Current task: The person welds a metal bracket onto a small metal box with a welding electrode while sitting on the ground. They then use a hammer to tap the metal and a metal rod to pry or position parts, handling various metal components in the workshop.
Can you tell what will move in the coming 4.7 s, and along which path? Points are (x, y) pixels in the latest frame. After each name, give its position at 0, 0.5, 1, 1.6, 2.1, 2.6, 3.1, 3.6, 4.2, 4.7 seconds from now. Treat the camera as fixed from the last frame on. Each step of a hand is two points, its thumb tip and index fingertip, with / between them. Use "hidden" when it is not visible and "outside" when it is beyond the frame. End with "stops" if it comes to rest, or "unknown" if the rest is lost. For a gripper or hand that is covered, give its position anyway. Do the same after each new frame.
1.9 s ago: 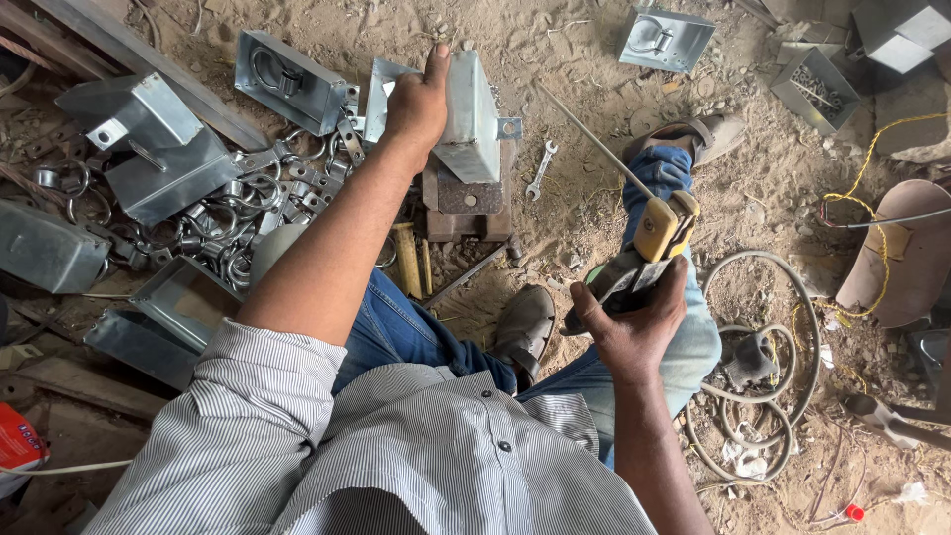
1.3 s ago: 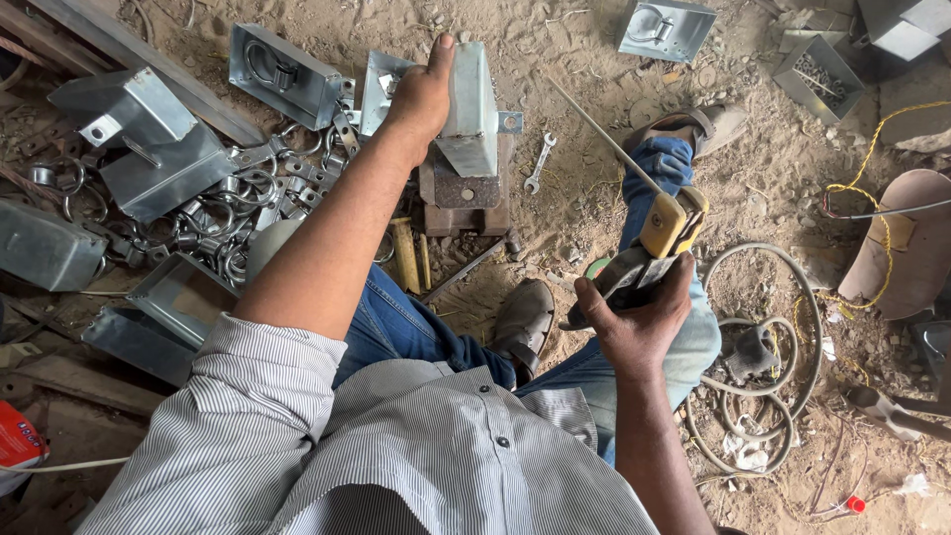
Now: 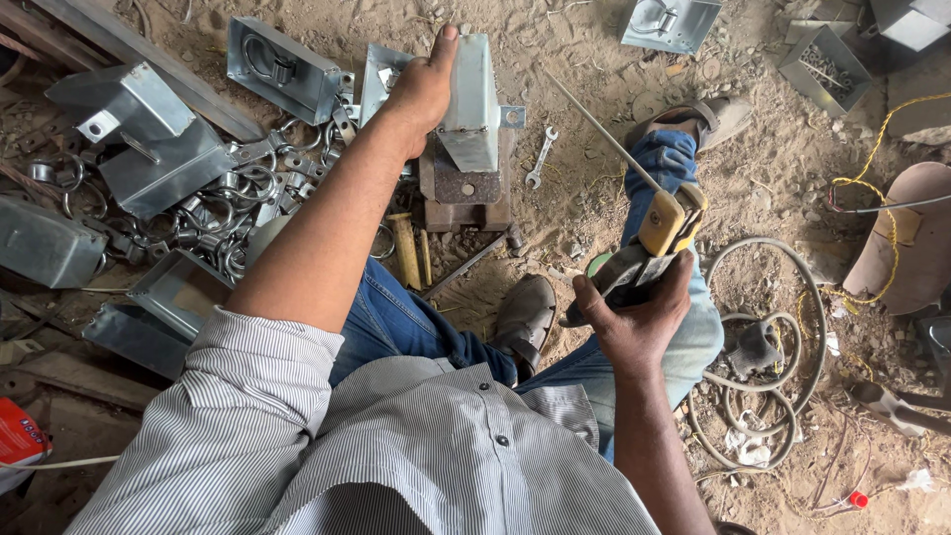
yellow welding electrode holder with rod: (655, 239) (652, 241) (633, 251) (628, 246) (622, 247) (600, 249) stops
left hand: (447, 33)/(452, 68) (444, 34)/(450, 70) (445, 32)/(431, 90) (444, 34)/(444, 75) (445, 32)/(442, 78) (441, 35)/(428, 93) (444, 37)/(456, 86) (444, 34)/(450, 94) (443, 38)/(441, 96) (444, 31)/(451, 74)
right hand: (579, 280)/(648, 249) (576, 280)/(646, 248) (560, 286)/(620, 255) (554, 281)/(615, 252) (552, 283)/(610, 257) (539, 286)/(595, 259) (531, 282)/(583, 260) stops

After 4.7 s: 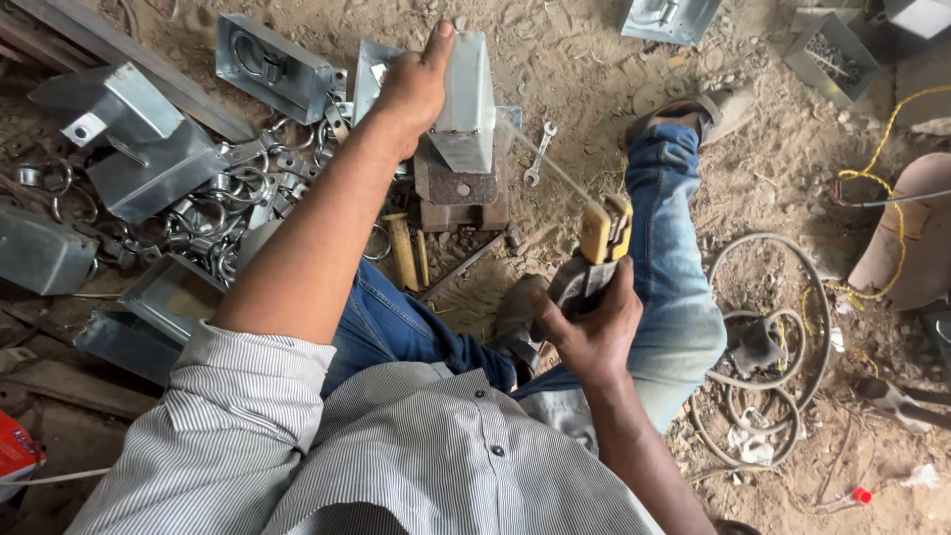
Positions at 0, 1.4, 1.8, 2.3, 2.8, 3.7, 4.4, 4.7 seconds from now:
left hand: (441, 26)/(449, 70) (441, 30)/(442, 58) (438, 30)/(420, 64) (440, 29)/(438, 89) (436, 31)/(424, 99) (445, 29)/(446, 73) (433, 26)/(435, 75) (441, 29)/(444, 79)

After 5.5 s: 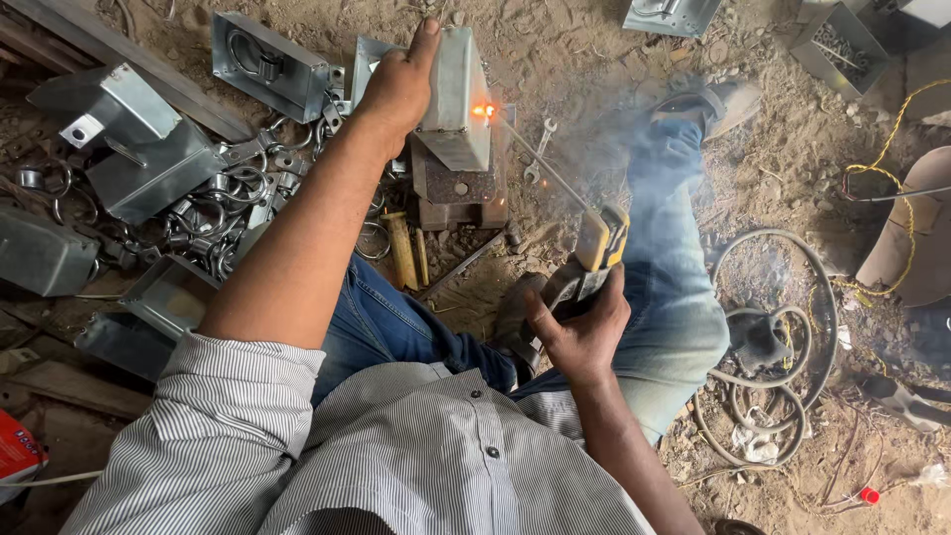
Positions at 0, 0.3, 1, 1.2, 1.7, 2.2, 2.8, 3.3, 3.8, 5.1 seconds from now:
metal box with bracket: (458, 100) (452, 103) (451, 99) (412, 104) (397, 146) (397, 152) (400, 150) stops
yellow welding electrode holder with rod: (593, 259) (590, 259) (626, 265) (626, 272) (565, 256) (527, 241) (518, 242) (511, 242) stops
left hand: (429, 25)/(433, 78) (431, 26)/(436, 90) (418, 25)/(435, 68) (344, 39)/(371, 71) (335, 130)/(361, 138) (348, 142)/(373, 148) (352, 148)/(375, 154) (353, 151)/(378, 156) (348, 148)/(366, 149) (352, 145)/(376, 157)
right hand: (529, 290)/(580, 261) (532, 293)/(579, 260) (553, 291)/(610, 260) (557, 302)/(613, 265) (505, 302)/(546, 268) (473, 292)/(513, 259) (464, 291)/(503, 257) (459, 292)/(497, 255) (457, 292)/(497, 245) (457, 292)/(497, 254)

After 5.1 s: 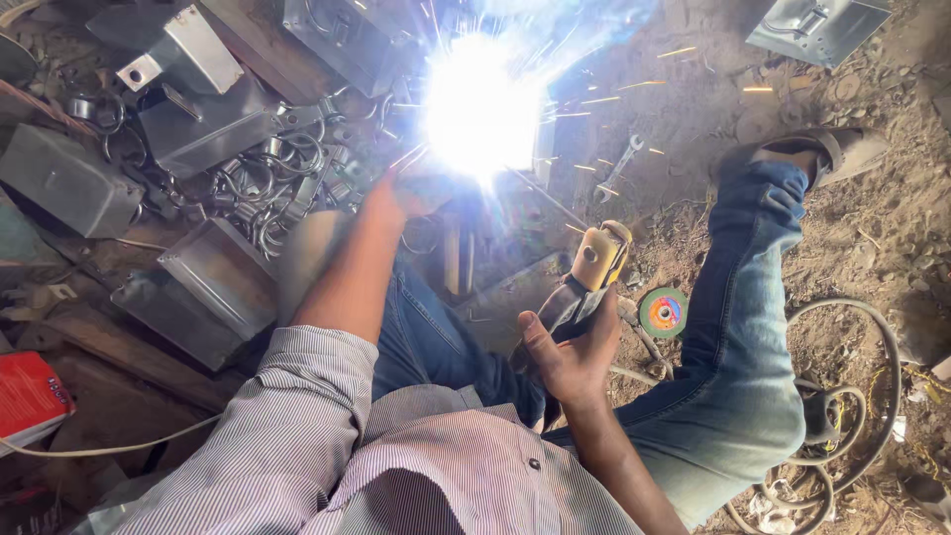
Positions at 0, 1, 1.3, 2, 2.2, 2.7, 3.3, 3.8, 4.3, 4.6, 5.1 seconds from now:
metal box with bracket: (475, 141) (525, 160) stops
yellow welding electrode holder with rod: (588, 273) (656, 324) (641, 319) (643, 323) (648, 332) (641, 327) (639, 326) (638, 322) (651, 325) (639, 322) (629, 309)
left hand: (424, 127)/(446, 143) (434, 177)/(476, 163) (435, 183)/(476, 164) (435, 192)/(476, 176) (435, 190)/(476, 172) (435, 191)/(478, 176) (437, 190)/(477, 175) stops
right hand: (523, 313)/(571, 282) (584, 349)/(639, 321) (573, 345)/(629, 324) (572, 347)/(627, 324) (573, 350)/(629, 331) (570, 348)/(620, 327) (569, 349)/(624, 325) (570, 347)/(625, 321) (579, 349)/(638, 318) (572, 347)/(626, 322) (566, 338)/(617, 314)

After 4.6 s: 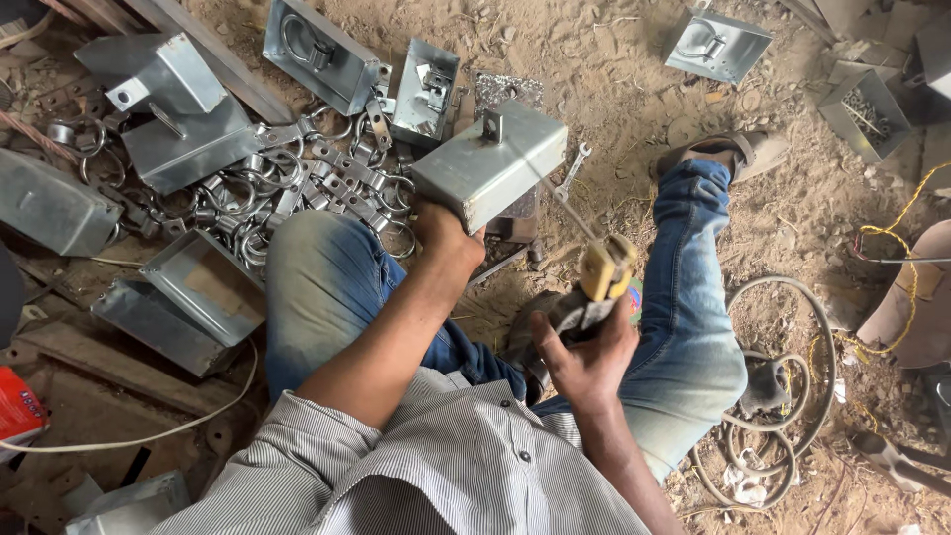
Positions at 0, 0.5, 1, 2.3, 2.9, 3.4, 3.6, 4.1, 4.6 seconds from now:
yellow welding electrode holder with rod: (597, 287) (589, 278) (593, 281) (591, 274) (588, 276) (587, 273) (614, 265) (582, 270) (582, 269)
right hand: (540, 315)/(587, 289) (535, 310)/(579, 285) (541, 312)/(580, 288) (538, 304)/(578, 279) (528, 302)/(572, 282) (528, 303)/(565, 279) (554, 289)/(592, 273) (528, 297)/(569, 266) (524, 297)/(574, 259)

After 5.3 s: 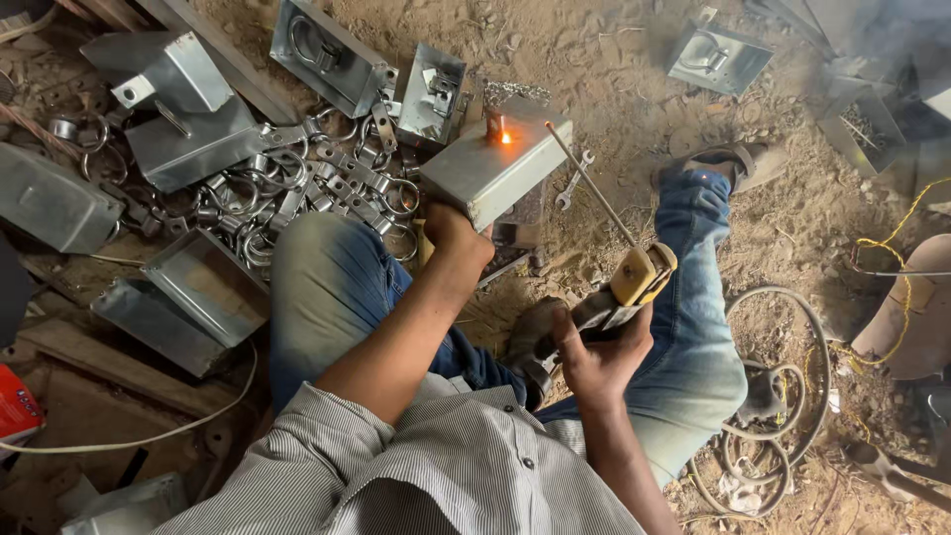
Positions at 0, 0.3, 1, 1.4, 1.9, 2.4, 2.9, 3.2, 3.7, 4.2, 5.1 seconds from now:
metal box with bracket: (496, 160) (492, 143) (495, 142) (498, 143) (497, 141) (495, 138) (497, 137) (493, 136) (490, 128) (501, 132) (505, 130)
yellow welding electrode holder with rod: (627, 291) (669, 305) (605, 283) (609, 286) (594, 283) (593, 282) (662, 302) (656, 308) (642, 306) (631, 293) (613, 246)
left hand: (432, 194)/(451, 188) (401, 149)/(429, 143) (423, 139)/(429, 169) (428, 138)/(430, 163) (426, 135)/(432, 169) (426, 139)/(436, 157) (429, 132)/(433, 156) (428, 113)/(430, 153) (421, 89)/(434, 108) (397, 112)/(393, 113) (477, 170)/(431, 106)
right hand: (562, 308)/(604, 293) (592, 316)/(644, 298) (546, 313)/(589, 296) (549, 314)/(597, 296) (536, 313)/(583, 291) (537, 312)/(582, 290) (595, 313)/(644, 296) (593, 312)/(637, 303) (581, 313)/(627, 300) (576, 304)/(612, 293) (556, 268)/(594, 252)

